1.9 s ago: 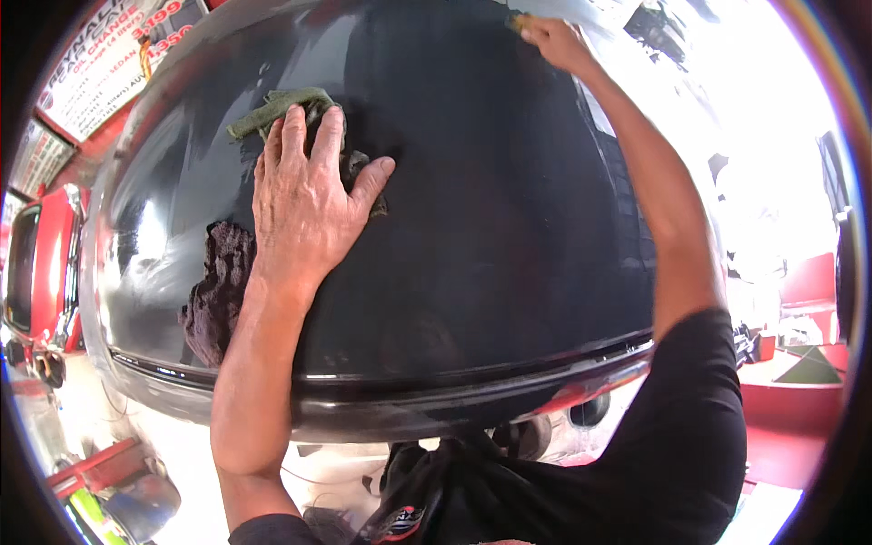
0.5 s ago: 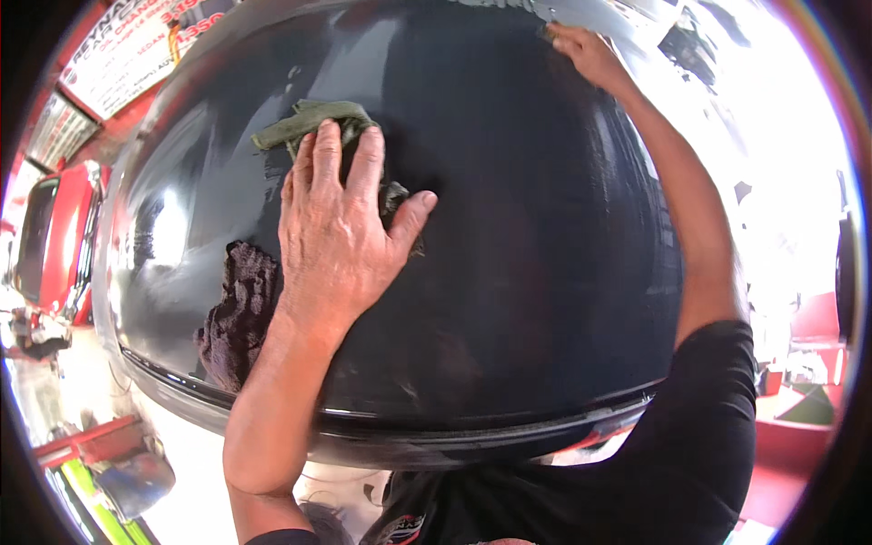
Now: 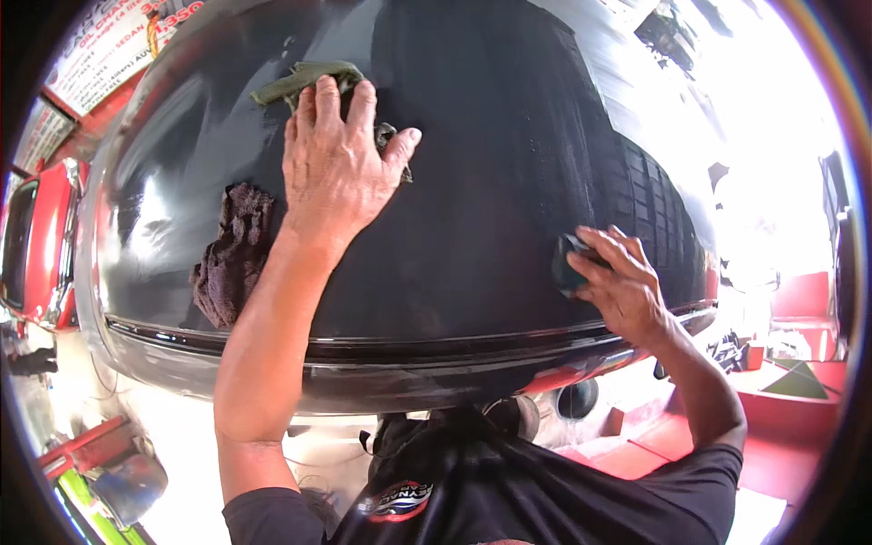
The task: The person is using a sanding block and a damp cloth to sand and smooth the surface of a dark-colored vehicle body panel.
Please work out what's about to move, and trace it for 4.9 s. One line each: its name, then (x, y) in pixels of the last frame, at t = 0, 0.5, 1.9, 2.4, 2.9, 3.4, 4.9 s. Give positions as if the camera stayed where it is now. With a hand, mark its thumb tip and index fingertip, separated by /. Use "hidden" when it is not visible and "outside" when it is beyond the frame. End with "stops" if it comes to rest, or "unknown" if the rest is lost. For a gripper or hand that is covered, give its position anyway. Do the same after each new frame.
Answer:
olive green cloth: (337, 102) (342, 102) (330, 107) (331, 104) (339, 97) (331, 98) (452, 2)
yellow and black sanding block: (575, 266) (518, 0) (577, 123) (600, 198) (569, 28) (588, 137) (663, 260)
left hand: (405, 131)/(362, 84) (418, 142)/(380, 88) (391, 133)/(361, 90) (376, 129)/(352, 87) (389, 141)/(363, 92) (385, 133)/(357, 87) (500, 7)/outside
right hand: (581, 268)/(568, 240) (523, 10)/outside (587, 137)/(575, 112) (597, 204)/(587, 176) (564, 36)/(559, 23) (597, 144)/(582, 120) (660, 279)/(667, 255)

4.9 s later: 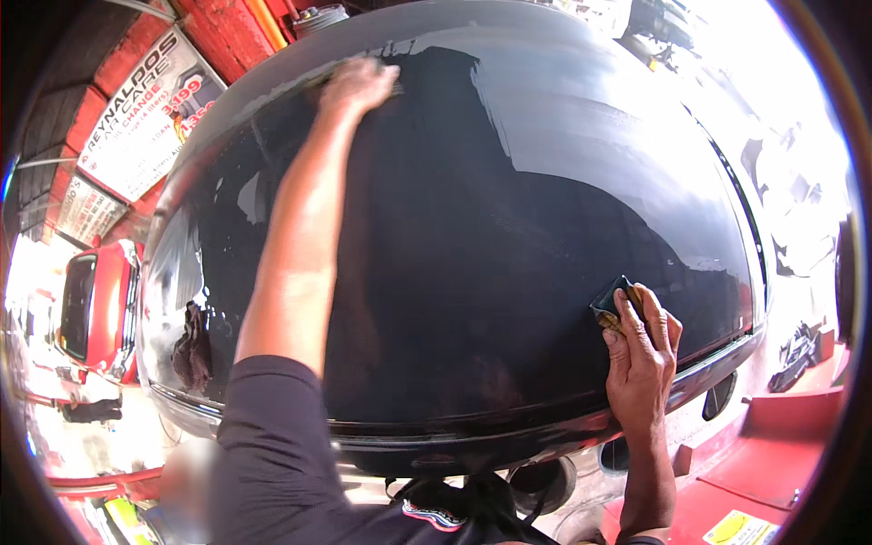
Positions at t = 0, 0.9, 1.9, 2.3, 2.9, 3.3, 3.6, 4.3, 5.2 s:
olive green cloth: (357, 84) (224, 158) (248, 307) (205, 318) (199, 307) (344, 252) (367, 258) (365, 255) hidden
yellow and black sanding block: (617, 304) (626, 295) (638, 279) (284, 349) (714, 291) (515, 316) (741, 276) (749, 274) (543, 257)
left hand: (397, 71)/(373, 64) (248, 142)/(237, 137) (293, 337)/(267, 303) (219, 331)/(203, 306) (215, 319)/(198, 293) (374, 279)/(342, 231) (401, 281)/(370, 230) (392, 280)/(366, 232) unknown
right hand: (616, 332)/(621, 296) (625, 321)/(628, 287) (634, 298)/(635, 268) (300, 370)/(295, 344) (704, 296)/(708, 290) (541, 337)/(539, 314) (737, 276)/(736, 276) (746, 270)/(746, 274) (569, 280)/(566, 262)

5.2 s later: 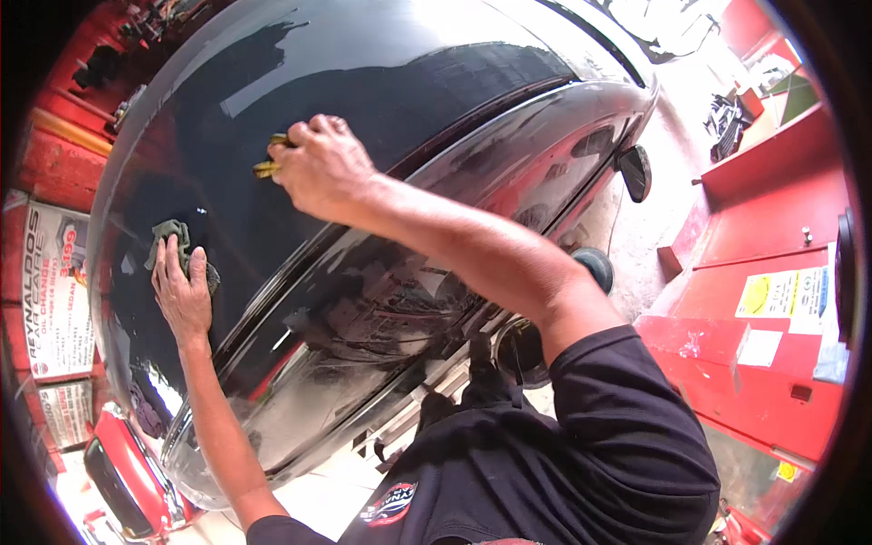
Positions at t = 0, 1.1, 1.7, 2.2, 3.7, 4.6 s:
olive green cloth: hidden (179, 249) (178, 244) (180, 233) (175, 211) (171, 207)
yellow and black sanding block: (277, 155) (419, 59) (521, 54) (492, 51) (221, 93) (251, 141)
right hand: (308, 155)/(303, 146) (415, 66)/(425, 73) (500, 54)/(505, 59) (476, 66)/(476, 65) (229, 97)/(224, 88) (266, 146)/(242, 139)

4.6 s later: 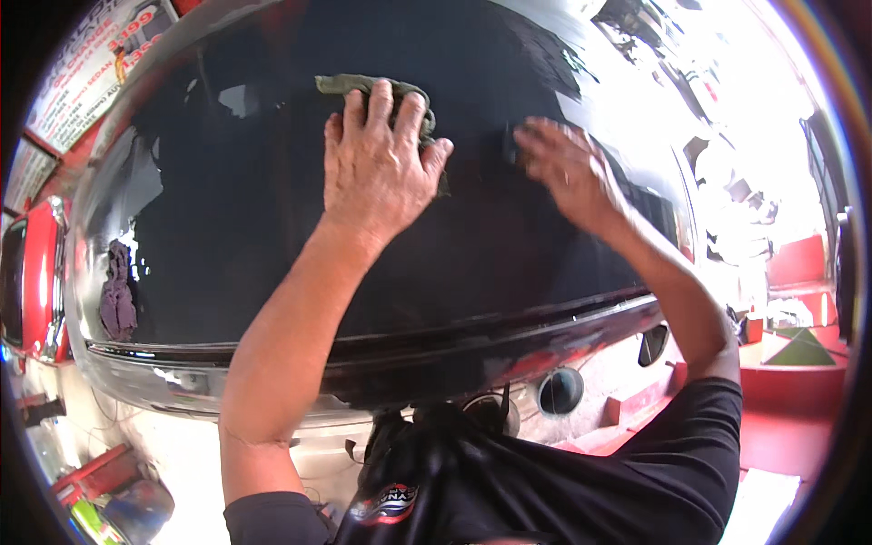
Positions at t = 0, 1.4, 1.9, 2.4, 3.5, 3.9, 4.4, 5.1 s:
yellow and black sanding block: (523, 144) (478, 160) (496, 4) (552, 148) (525, 14) (554, 171) (505, 1) (542, 38)
left hand: (440, 142)/(415, 96) (427, 140)/(411, 103) (446, 150)/(427, 102) (433, 145)/(412, 101) (445, 160)/(426, 108) (430, 147)/(406, 103) stops
right hand: (531, 164)/(518, 133) (492, 165)/(472, 133) (495, 8)/outside (565, 163)/(550, 137) (523, 15)/(520, 8) (568, 173)/(549, 148) (496, 15)/(496, 4) (550, 48)/(543, 38)

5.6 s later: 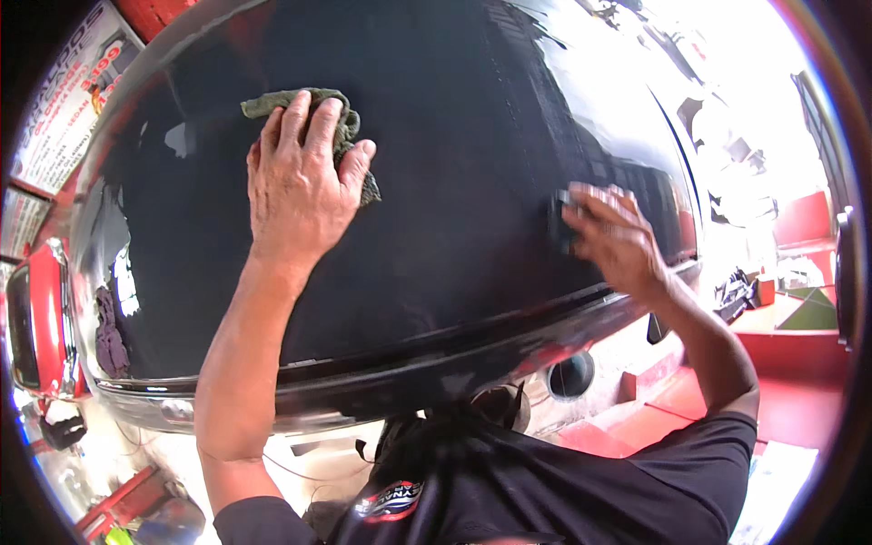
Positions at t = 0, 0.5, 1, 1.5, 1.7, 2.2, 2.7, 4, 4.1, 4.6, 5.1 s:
olive green cloth: (317, 120) (315, 120) (310, 123) (315, 123) (319, 124) (303, 133) (328, 121) (317, 119) (313, 124) (323, 132) (457, 119)
yellow and black sanding block: (567, 222) outside (489, 27) (556, 193) (579, 171) (526, 85) (522, 9) (574, 193) (567, 138) (511, 34) (609, 243)
left hand: (363, 145)/(332, 103) (372, 156)/(336, 107) (365, 157)/(332, 109) (360, 145)/(328, 101) (360, 147)/(330, 102) (346, 153)/(313, 111) (364, 159)/(335, 112) (365, 149)/(327, 102) (367, 153)/(328, 105) (369, 154)/(320, 86) (514, 147)/(474, 88)
right hand: (581, 226)/(564, 194) outside (504, 37)/(491, 21) (566, 202)/(553, 170) (589, 189)/(573, 161) (533, 99)/(524, 78) (517, 19)/(514, 5) (583, 204)/(567, 172) (573, 151)/(556, 126) (512, 49)/(509, 33) (603, 262)/(603, 231)

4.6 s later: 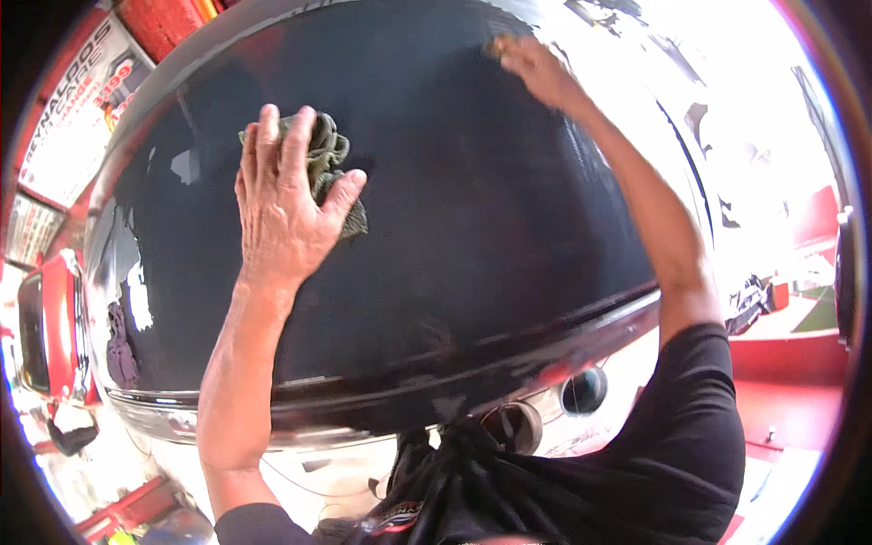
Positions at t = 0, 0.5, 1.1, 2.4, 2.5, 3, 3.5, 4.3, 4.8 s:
olive green cloth: (313, 158) (442, 138) (139, 305) (138, 299) (144, 317) (156, 306) (413, 192) (123, 344) (118, 350)
yellow and black sanding block: (500, 48) (604, 254) (596, 225) (168, 320) (212, 315) (524, 226) (532, 220) (209, 325) (206, 324)
dark purple rag: (120, 346) (120, 346) (120, 346) (120, 346) (120, 346) (138, 331) (316, 181) (107, 367) (104, 371)
left hand: (357, 177)/(308, 115) (499, 162)/(458, 106) (156, 296)/(141, 282) (148, 301)/(133, 284) (143, 309)/(125, 291) (143, 299)/(122, 280) (416, 179)/(398, 145) (107, 356)/(107, 349) (110, 356)/(102, 349)
right hand: (501, 63)/(498, 48) (599, 273)/(596, 241) (594, 242)/(595, 213) (190, 337)/(186, 313) (233, 329)/(230, 306) (518, 239)/(531, 209) (519, 237)/(531, 207) (217, 337)/(204, 315) (219, 342)/(204, 323)

